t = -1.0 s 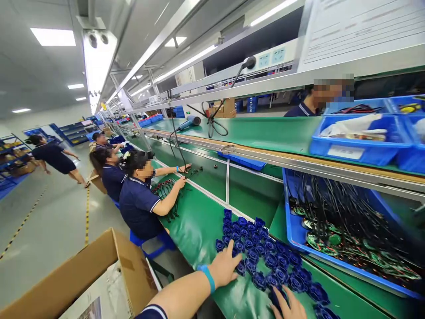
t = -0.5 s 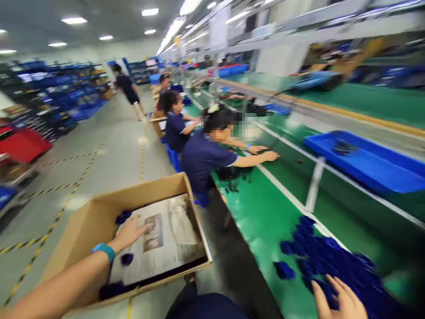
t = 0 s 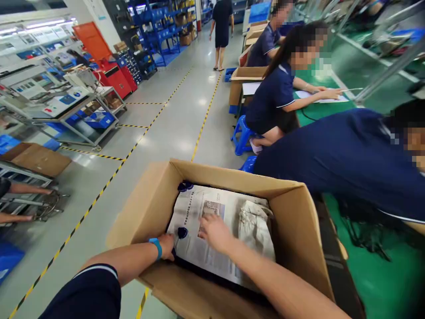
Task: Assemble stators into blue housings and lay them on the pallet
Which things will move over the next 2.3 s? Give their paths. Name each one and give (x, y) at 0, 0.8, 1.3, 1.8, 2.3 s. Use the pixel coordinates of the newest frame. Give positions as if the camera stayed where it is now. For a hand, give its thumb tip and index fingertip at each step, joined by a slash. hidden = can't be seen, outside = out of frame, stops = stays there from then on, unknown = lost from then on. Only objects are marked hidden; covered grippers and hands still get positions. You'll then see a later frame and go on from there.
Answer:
handful of blue housings: (182, 232) (184, 246) (178, 248) (271, 253) outside
handful of blue housings: (185, 186) (187, 188) (188, 189) outside hidden
left hand: (173, 264)/(174, 241) (181, 259)/(183, 246) (173, 256)/(177, 250) (270, 263)/(268, 245) outside

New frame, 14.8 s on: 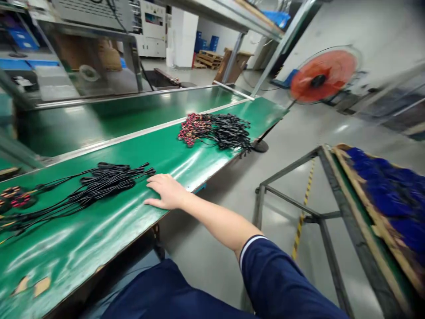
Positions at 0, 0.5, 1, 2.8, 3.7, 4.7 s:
right hand: (143, 205)/(145, 188) (130, 202)/(132, 182) (93, 197)/(95, 173) (11, 230)/(17, 224) (17, 229)/(16, 215) outside

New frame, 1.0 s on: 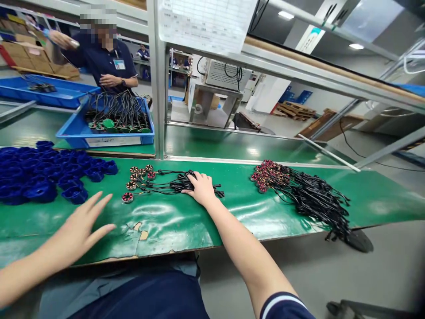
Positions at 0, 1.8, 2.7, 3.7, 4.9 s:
stator with black cable: (127, 198) (137, 184) (142, 180) (122, 181) (115, 186)
left hand: (123, 222)/(118, 193) (132, 196)/(131, 176) (130, 189)/(124, 174) (125, 196)/(131, 181) (124, 194)/(129, 188)
right hand: (181, 192)/(188, 176) (142, 187)/(144, 185) (143, 188)/(145, 180) (128, 192)/(123, 185) unknown

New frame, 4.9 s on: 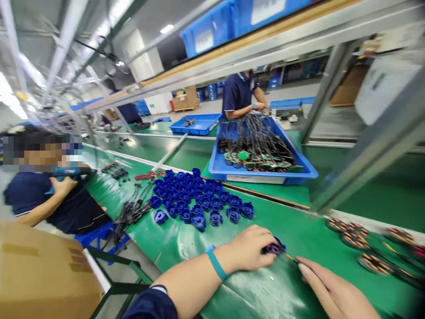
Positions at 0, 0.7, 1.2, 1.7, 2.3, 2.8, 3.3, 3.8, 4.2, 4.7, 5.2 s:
blue plastic housing: (274, 247) (280, 246) (282, 253) (286, 262) (288, 260) (285, 261) (287, 263) (289, 267) (290, 270) (304, 307) (297, 304)
stator with black cable: (273, 249) (284, 248) (286, 255) (289, 262) (290, 260) (287, 260) (287, 262) (288, 266) (290, 270) (305, 307) (297, 304)
stator with black cable: (374, 263) (374, 263) (374, 263) (374, 263) (374, 263) (374, 263) (374, 263) (374, 263) (374, 263) (374, 263) (354, 261)
left hand: (276, 258)/(280, 249) (278, 254)/(281, 240) (287, 271)/(283, 248) (287, 273)/(296, 267) (295, 276)/(292, 260) (294, 276)/(291, 262) (295, 279)/(292, 265) (294, 284)/(292, 267) (297, 290)/(292, 265) outside/(303, 304) (283, 253)/(275, 238)

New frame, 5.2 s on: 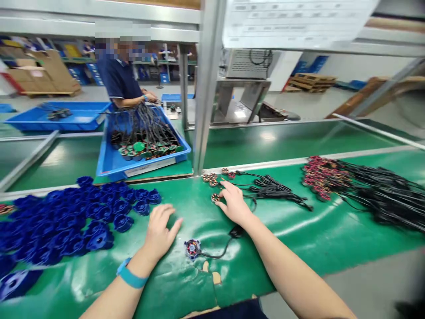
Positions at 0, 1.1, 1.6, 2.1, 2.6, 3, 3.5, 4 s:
blue plastic housing: (154, 197) hidden (171, 213) (181, 218) (181, 219) (183, 221) stops
stator with black cable: (216, 198) (188, 215) (190, 221) (186, 217) stops
left hand: (181, 221)/(176, 212) (183, 219)/(186, 211) (180, 215)/(168, 201) (182, 224)/(182, 204) stops
right hand: (219, 202)/(220, 197) (188, 221)/(186, 213) (190, 226)/(189, 216) (186, 223)/(184, 213) (184, 223)/(181, 213) (184, 224)/(181, 215) (184, 222)/(184, 217) (187, 225)/(186, 212)

